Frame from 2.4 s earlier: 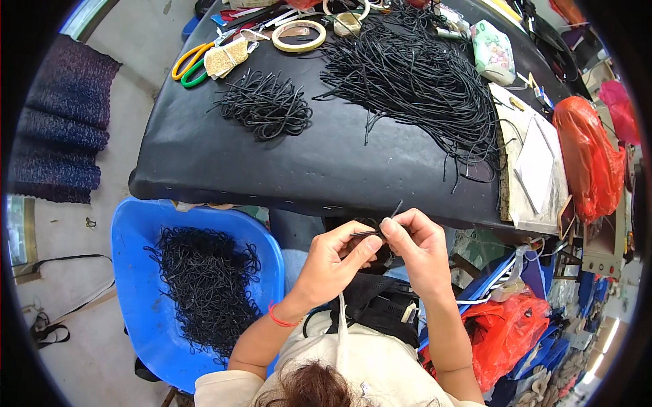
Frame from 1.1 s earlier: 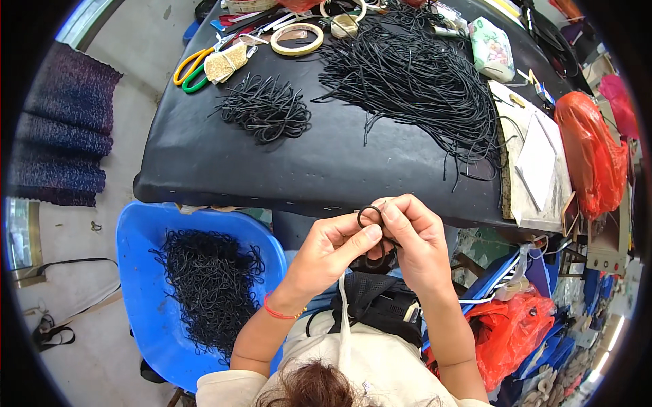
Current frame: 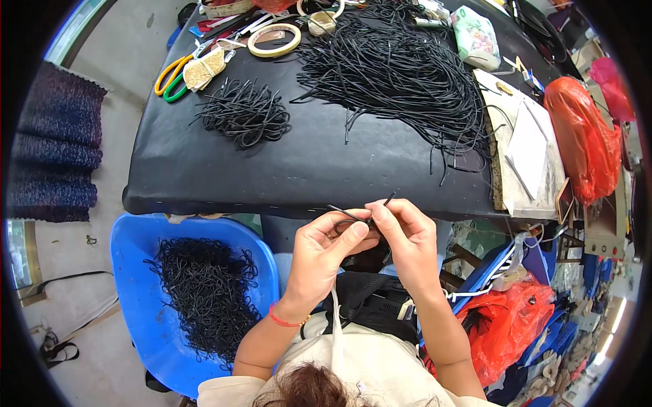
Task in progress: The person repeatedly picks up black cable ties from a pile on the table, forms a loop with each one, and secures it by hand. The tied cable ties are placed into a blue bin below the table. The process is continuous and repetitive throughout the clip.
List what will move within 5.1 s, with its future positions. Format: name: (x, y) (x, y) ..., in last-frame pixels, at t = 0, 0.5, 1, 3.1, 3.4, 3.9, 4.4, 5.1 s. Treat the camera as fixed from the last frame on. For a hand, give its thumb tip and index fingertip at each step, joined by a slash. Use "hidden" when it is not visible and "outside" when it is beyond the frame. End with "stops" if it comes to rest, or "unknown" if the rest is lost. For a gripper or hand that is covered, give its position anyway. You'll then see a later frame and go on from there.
black cord tie: (365, 221) (307, 190) hidden hidden hidden hidden hidden hidden
black cord tie: hidden hidden (413, 123) (352, 205) (341, 190) (350, 191) (362, 213) (367, 224)
left hand: (361, 225)/(368, 212) (311, 190)/(309, 183) (265, 143)/(250, 127) (338, 208)/(343, 202) (337, 194)/(344, 182) (347, 198)/(340, 185) (362, 227)/(360, 212) (363, 233)/(369, 229)
right hand: (381, 212)/(373, 208) (398, 181)/(397, 181) (419, 132)/(413, 124) (368, 186)/(364, 178) (361, 210)/(355, 198) (353, 197)/(358, 197) (363, 185)/(365, 189) (365, 204)/(376, 219)

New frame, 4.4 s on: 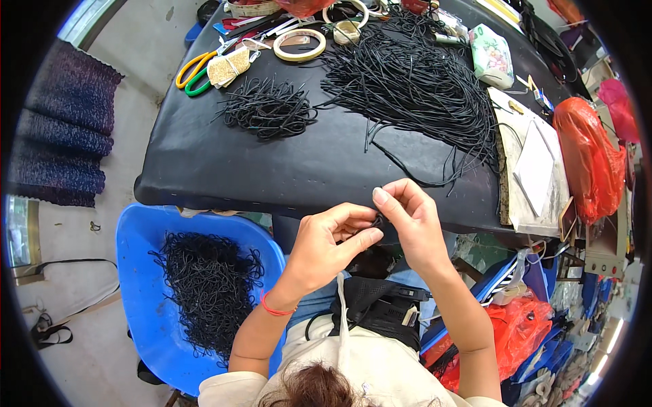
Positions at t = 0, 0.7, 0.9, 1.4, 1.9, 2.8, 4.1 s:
black cord tie: (377, 220) (382, 230) (385, 224) (380, 215) (372, 205) (385, 235) (308, 142)
black cord tie: (406, 169) (406, 169) (406, 169) (406, 169) (406, 169) (406, 169) (391, 191)
left hand: (375, 233)/(373, 219) (376, 239)/(382, 235) (373, 239)/(380, 227) (377, 223)/(379, 218) (369, 202)/(379, 196) (381, 234)/(395, 235) (358, 196)/(367, 180)
right hand: (379, 193)/(380, 197) (380, 211)/(389, 226) (388, 199)/(398, 221) (388, 215)/(386, 217) (384, 228)/(384, 214) (402, 199)/(384, 217) (404, 198)/(401, 189)

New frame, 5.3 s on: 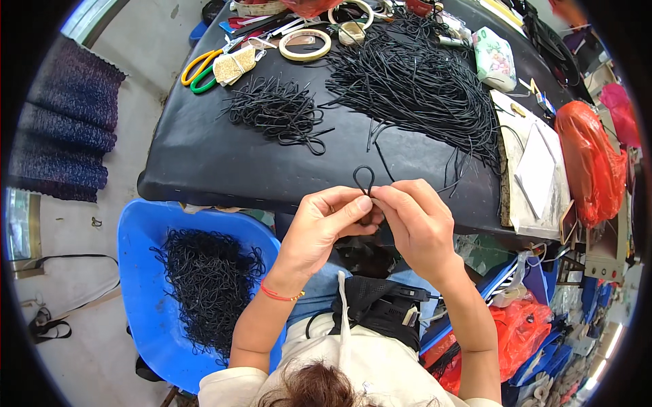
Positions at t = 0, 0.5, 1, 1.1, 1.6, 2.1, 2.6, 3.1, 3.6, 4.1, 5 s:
black cord tie: (368, 191) (386, 207) (376, 204) (376, 206) (376, 228) (388, 228) (395, 226) (387, 223) (384, 221) (394, 230) (384, 217)
left hand: (363, 199)/(373, 199) (371, 219)/(380, 202) (366, 212)/(368, 197) (367, 213)/(367, 198) (372, 238)/(365, 207) (384, 238)/(384, 238) (386, 240)/(390, 231) (385, 230)/(390, 228) (382, 228)/(386, 226) (392, 241)/(391, 233) (373, 217)/(378, 216)
right hand: (385, 206)/(383, 190) (398, 207)/(397, 200) (383, 223)/(378, 220) (383, 217)/(383, 218) (381, 208)/(381, 209) (396, 198)/(391, 204) (405, 187)/(402, 198) (398, 216)/(393, 218) (395, 232)/(389, 222) (395, 210)/(399, 212) (396, 207)/(390, 213)

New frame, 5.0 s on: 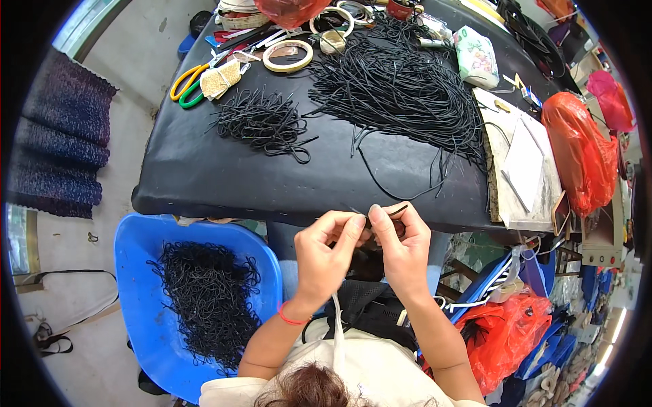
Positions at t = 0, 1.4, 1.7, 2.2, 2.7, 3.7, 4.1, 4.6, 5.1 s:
black cord tie: (398, 198) (395, 196) (387, 191) (374, 197) (349, 189) (376, 217) (356, 210) (360, 215) (360, 234)
left hand: (358, 221)/(364, 220) (276, 144)/(272, 131) (343, 184)/(348, 160) (349, 215)/(354, 208) (343, 194)/(354, 188) (357, 227)/(362, 221) (347, 213)/(354, 200) (352, 222)/(352, 208) (361, 240)/(355, 209)
right hand: (380, 210)/(374, 216) (403, 200)/(405, 185) (391, 197)/(395, 190) (407, 192)/(411, 182) (369, 209)/(362, 193) (391, 200)/(387, 191) (374, 233)/(364, 221) (361, 229)/(364, 226) (366, 215)/(367, 212)

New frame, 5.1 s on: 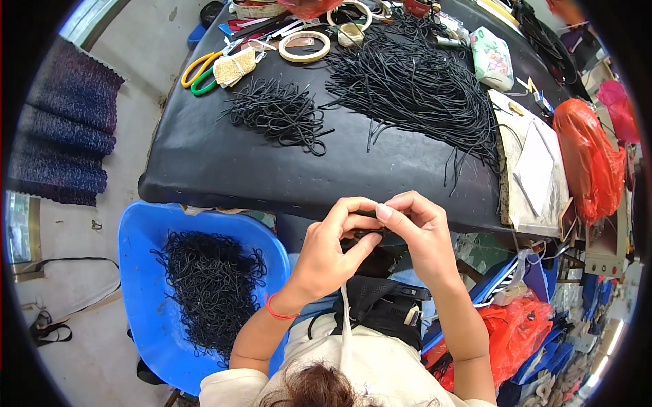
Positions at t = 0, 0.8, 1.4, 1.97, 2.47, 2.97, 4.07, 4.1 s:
black cord tie: (375, 230) (397, 229) (398, 231) (383, 215) (381, 215) (392, 228) (381, 210) (381, 210)
left hand: (375, 236)/(371, 204) (391, 246)/(392, 242) (393, 239)/(392, 233) (382, 224)/(385, 222) (381, 225)/(384, 221) (389, 236)/(388, 225) (332, 185)/(370, 200) (338, 188)/(370, 199)
right hand: (382, 211)/(382, 208) (409, 190)/(407, 203) (405, 209)/(401, 223) (395, 224)/(390, 216) (394, 219)/(386, 213) (396, 206)/(401, 209) (429, 187)/(392, 197) (428, 187)/(391, 197)

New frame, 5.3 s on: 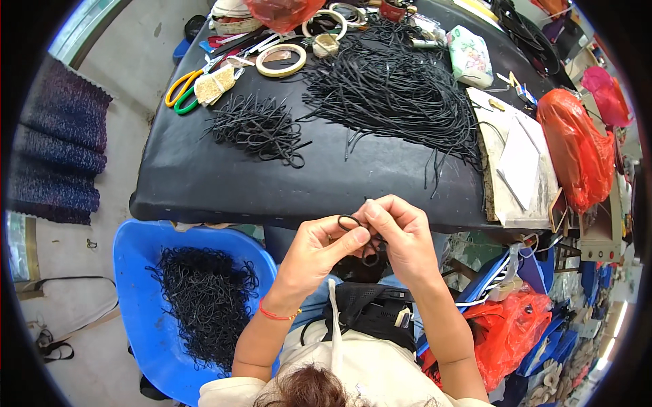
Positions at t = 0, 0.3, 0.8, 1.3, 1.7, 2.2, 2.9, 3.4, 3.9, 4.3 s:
black cord tie: (365, 234) (254, 135) hidden hidden hidden hidden hidden hidden hidden hidden
black cord tie: hidden (409, 137) (414, 141) (350, 209) (334, 190) (321, 201) (355, 212) (348, 209) (348, 223) (365, 231)
left hand: (360, 229)/(367, 230) (278, 141)/(256, 129) (316, 176)/(312, 158) (341, 218)/(343, 209) (332, 201)/(340, 196) (314, 198)/(324, 195) (345, 222)/(355, 207) (339, 215)/(343, 204) (351, 229)/(351, 218) (362, 241)/(361, 237)
right hand: (373, 202)/(362, 216) (413, 143)/(413, 137) (416, 141)/(417, 137) (373, 208)/(365, 197) (358, 197)/(353, 186) (365, 208)/(363, 196) (370, 209)/(369, 203) (356, 226)/(352, 221) (352, 212)/(355, 208) (363, 200)/(361, 210)

